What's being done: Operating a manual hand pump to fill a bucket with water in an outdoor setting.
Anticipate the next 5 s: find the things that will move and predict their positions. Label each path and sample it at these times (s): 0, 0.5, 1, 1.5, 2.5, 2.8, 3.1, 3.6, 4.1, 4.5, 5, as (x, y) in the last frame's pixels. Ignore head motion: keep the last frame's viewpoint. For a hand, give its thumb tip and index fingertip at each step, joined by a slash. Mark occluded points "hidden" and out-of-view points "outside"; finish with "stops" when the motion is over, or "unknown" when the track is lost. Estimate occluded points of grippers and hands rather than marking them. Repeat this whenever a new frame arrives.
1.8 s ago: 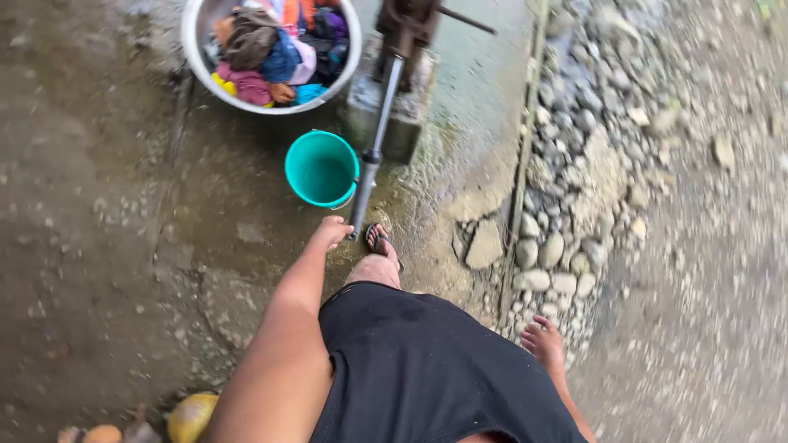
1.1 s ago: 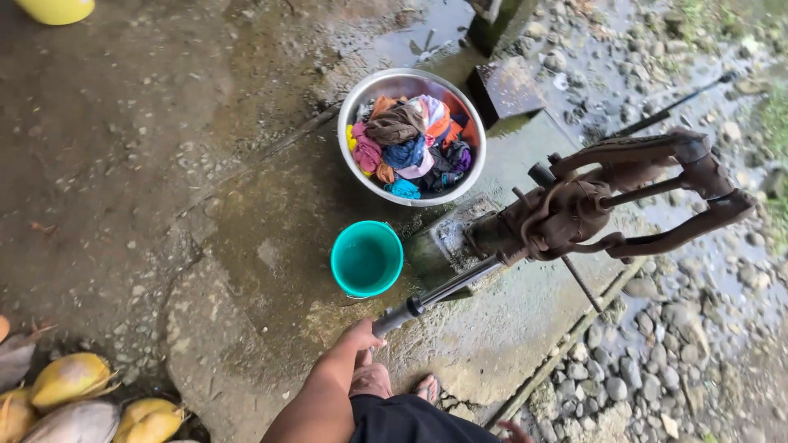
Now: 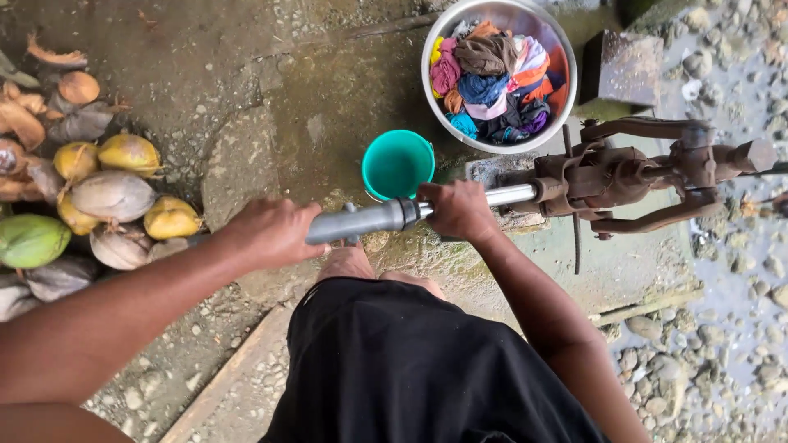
metal pump handle with grey grip: (408, 213) (404, 212) (397, 215) (399, 214) (385, 210) (401, 212) (387, 207) (390, 209) (389, 210) (426, 206) (393, 195)
left hand: (328, 245)/(309, 225) (353, 232)/(352, 216) (320, 255)/(322, 231) (317, 255)/(312, 220) (325, 243)/(321, 226) (310, 262)/(302, 231) (308, 245)/(301, 217) (340, 226)/(343, 208) (310, 246)/(321, 230) (280, 276)/(283, 234) (277, 230)/(278, 206)
right hand: (432, 215)/(421, 202) (431, 213)/(424, 208) (419, 215)/(416, 202) (427, 211)/(413, 198) (414, 201)/(410, 204) (422, 218)/(409, 193) (420, 204)/(400, 187) (416, 207)/(410, 201) (414, 202)/(413, 203) (432, 218)/(419, 181) (423, 192)/(405, 182)

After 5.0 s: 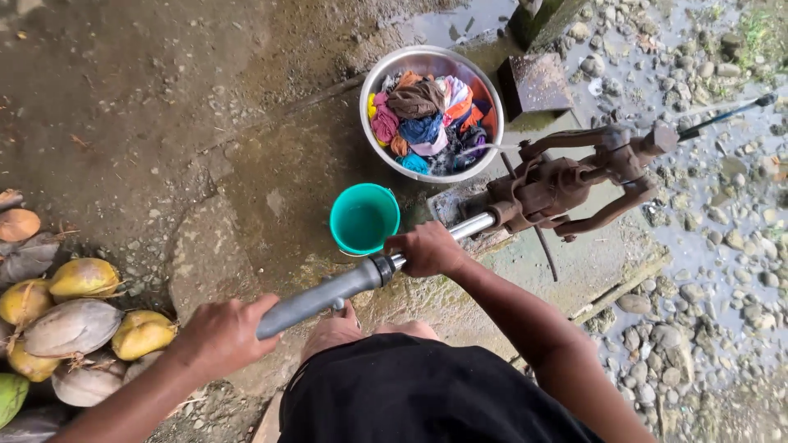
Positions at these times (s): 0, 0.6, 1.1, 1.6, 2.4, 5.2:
metal pump handle with grey grip: (380, 269) (378, 266) (387, 263) (384, 262) (373, 262) (350, 250)
left hand: (278, 338)/(273, 313) (318, 304)/(314, 292) (272, 361)/(265, 320) (264, 344)/(246, 314) (308, 305)/(303, 293) (295, 308)/(285, 294)
right hand: (406, 258)/(387, 253) (399, 257)/(397, 254) (400, 260)/(387, 243) (404, 250)/(384, 242) (398, 257)/(393, 254) outside

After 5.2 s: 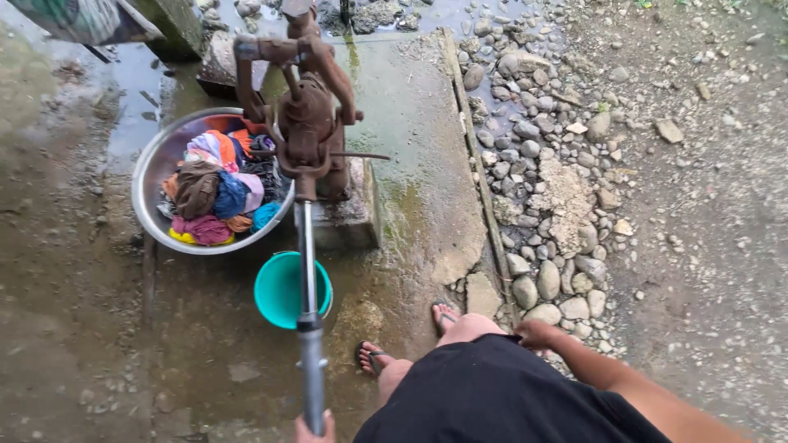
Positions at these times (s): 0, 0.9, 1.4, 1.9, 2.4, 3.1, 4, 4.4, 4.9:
metal pump handle with grey grip: (309, 324) hidden hidden (321, 312) (320, 302) (303, 317) (319, 300) (310, 327) (306, 298)
right hand: (517, 343)/(513, 333) (481, 279)/(470, 270) (516, 316)/(507, 307) (532, 317)/(524, 311) (506, 295)/(491, 287) (330, 318)/(283, 320) (314, 296)/(309, 299) (319, 316)/(294, 326) (333, 295)/(284, 308)

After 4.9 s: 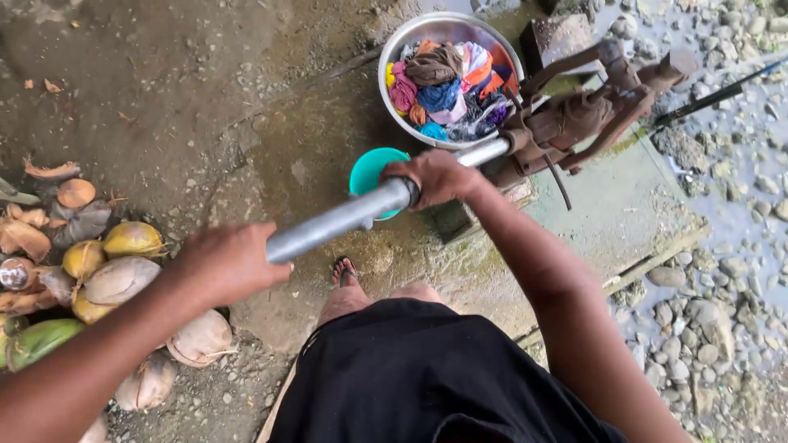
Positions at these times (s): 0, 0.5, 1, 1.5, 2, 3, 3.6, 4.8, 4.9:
metal pump handle with grey grip: (405, 190) (389, 190) (380, 207) (395, 205) (382, 205) (377, 201) (391, 204) (383, 192) (382, 199)
left hand: (301, 271)/(274, 253) (280, 252)/(263, 242) (296, 255)/(295, 241) (327, 239)/(328, 232) (280, 269)/(286, 257) (285, 253)/(279, 238) (321, 254)/(322, 243) (288, 247)/(277, 236) (292, 250)/(289, 238)
right hand: (409, 215)/(384, 179) (403, 203)/(379, 185) (388, 206)/(376, 196) (400, 205)/(396, 195) (391, 209)/(377, 194) (390, 201)/(374, 189) (398, 206)/(394, 197) (391, 189)/(378, 183) (390, 196)/(378, 186)

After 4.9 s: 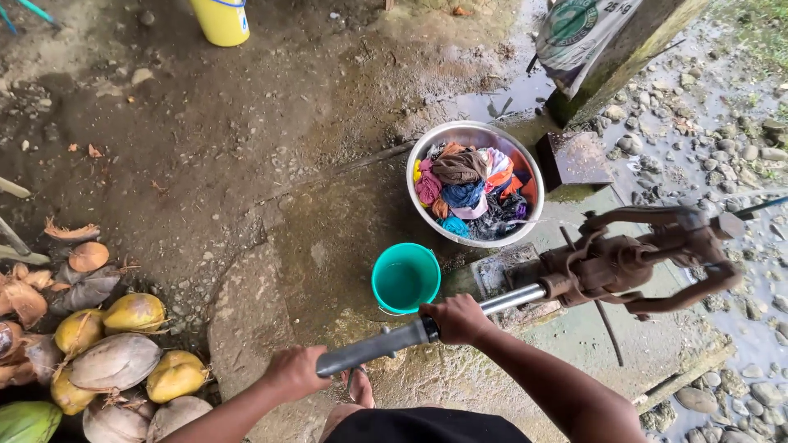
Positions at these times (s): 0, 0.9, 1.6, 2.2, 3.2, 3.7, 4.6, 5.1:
metal pump handle with grey grip: (427, 329) (454, 328) (452, 324) (437, 323) (466, 338) (422, 330) (452, 338) (460, 334)
left hand: (327, 379)/(325, 362) (328, 406)/(324, 370) (328, 396)/(318, 369) (350, 353)/(354, 346) outside/(308, 409) (324, 374)/(321, 367) (330, 427)/(317, 382) (342, 427)/(311, 398)
right hand: (435, 326)/(423, 313) (450, 343)/(434, 299) (461, 325)/(435, 307) (449, 323)/(440, 315) (466, 332)/(440, 320) (436, 329)/(428, 324) (460, 333)/(431, 316) (465, 336)/(444, 321)

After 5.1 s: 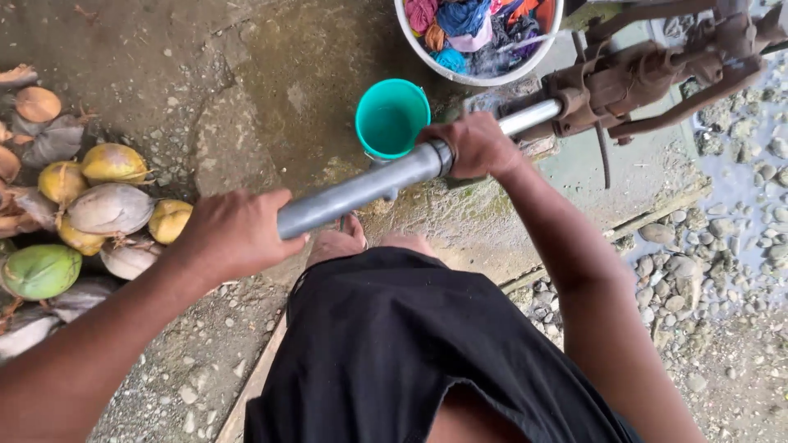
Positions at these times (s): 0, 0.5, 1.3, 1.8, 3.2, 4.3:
metal pump handle with grey grip: (438, 156) (405, 164) (416, 155) (435, 155) (409, 164) (404, 162)
left hand: (315, 239)/(283, 216) (319, 202)/(311, 196) (296, 225)/(286, 205) (303, 234)/(278, 217) (318, 225)/(314, 214) (303, 214)/(300, 199)
right hand: (446, 163)/(425, 148) (420, 166)/(411, 161) (421, 166)/(407, 141) (442, 164)/(429, 147) (424, 161)/(416, 157) (413, 156)/(407, 152)

